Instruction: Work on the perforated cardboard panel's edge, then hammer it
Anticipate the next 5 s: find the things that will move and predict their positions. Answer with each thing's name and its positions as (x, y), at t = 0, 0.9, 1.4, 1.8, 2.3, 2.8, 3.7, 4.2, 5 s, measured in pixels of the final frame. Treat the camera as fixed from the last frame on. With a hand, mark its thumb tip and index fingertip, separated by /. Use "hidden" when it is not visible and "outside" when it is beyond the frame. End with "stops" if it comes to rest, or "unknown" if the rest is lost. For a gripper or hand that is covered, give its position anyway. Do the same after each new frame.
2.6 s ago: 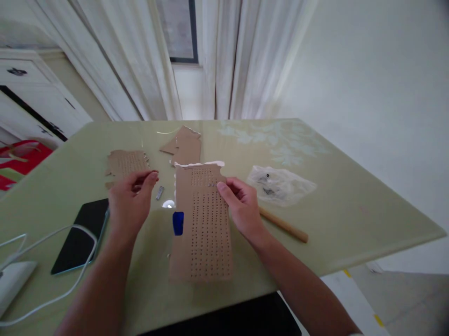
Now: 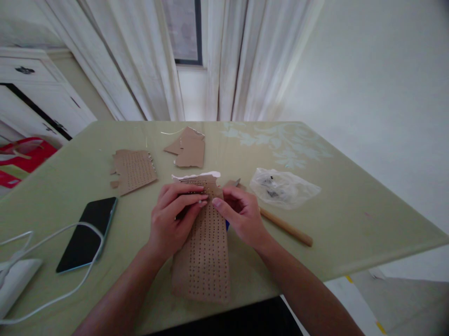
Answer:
large perforated cardboard panel: (201, 236) (206, 228) (202, 247) (203, 248) (208, 229) (196, 239) (203, 226) (198, 251) (198, 229)
left hand: (200, 201)/(204, 198) (159, 189)/(158, 193) unknown
right hand: (209, 204)/(212, 204) (222, 190)/(221, 193) (220, 198)/(218, 201) (215, 204)/(213, 205) (225, 191)/(222, 193) (208, 207)/(210, 208) (225, 189)/(223, 190) (218, 203)/(213, 199) (215, 201)/(215, 190)

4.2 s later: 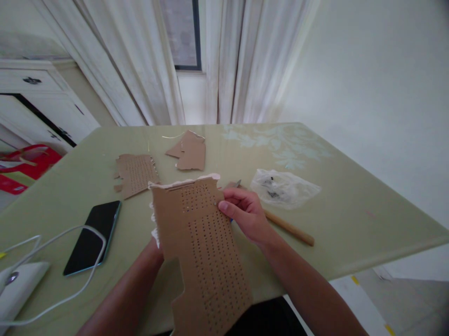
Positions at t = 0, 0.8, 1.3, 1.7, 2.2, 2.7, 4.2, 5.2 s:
large perforated cardboard panel: (201, 250) (200, 229) (197, 224) (230, 224) (224, 233) (216, 215) (217, 234) (226, 240)
right hand: (219, 203)/(214, 200) (216, 202)/(216, 191) (218, 198)/(216, 192) (233, 177)/(234, 177) (222, 186)/(222, 186) (233, 177)/(235, 180) (221, 203)/(219, 205) (227, 187)/(228, 181)

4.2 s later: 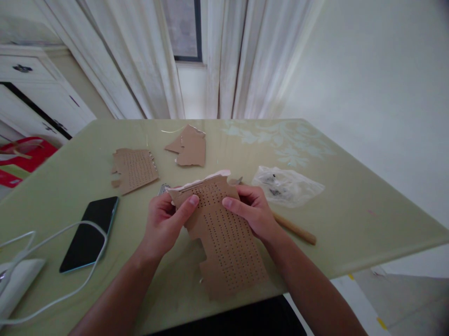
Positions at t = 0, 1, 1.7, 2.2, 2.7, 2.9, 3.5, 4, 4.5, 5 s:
large perforated cardboard panel: (219, 233) (228, 239) (219, 241) stops
left hand: (195, 199)/(197, 196) (190, 177)/(205, 184) (201, 187)/(197, 195) (196, 182)/(196, 184) (159, 188)/(156, 191) (154, 189)/(154, 192) (194, 189)/(194, 189) (199, 194)/(200, 196) stops
right hand: (224, 202)/(222, 203) (229, 185)/(230, 178) (220, 190)/(232, 198) (222, 188)/(230, 194) (222, 188)/(228, 195) (222, 189)/(228, 194) (221, 189)/(228, 195) (221, 190)/(227, 195) (220, 190)/(228, 196) (242, 197)/(247, 194)

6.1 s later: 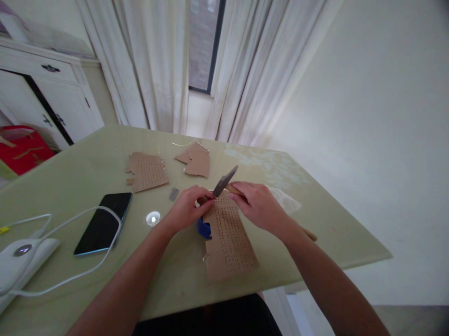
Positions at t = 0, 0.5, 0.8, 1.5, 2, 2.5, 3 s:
wooden-handled hammer: (260, 203) (261, 197) (262, 198) (261, 202) (271, 255) (268, 266) (267, 260)
right hand: (232, 191)/(233, 197) (232, 188)/(233, 193) (234, 189)/(233, 190) (235, 190)/(235, 192) (242, 228)/(251, 230) (242, 230)/(253, 231) (243, 228)/(255, 231)

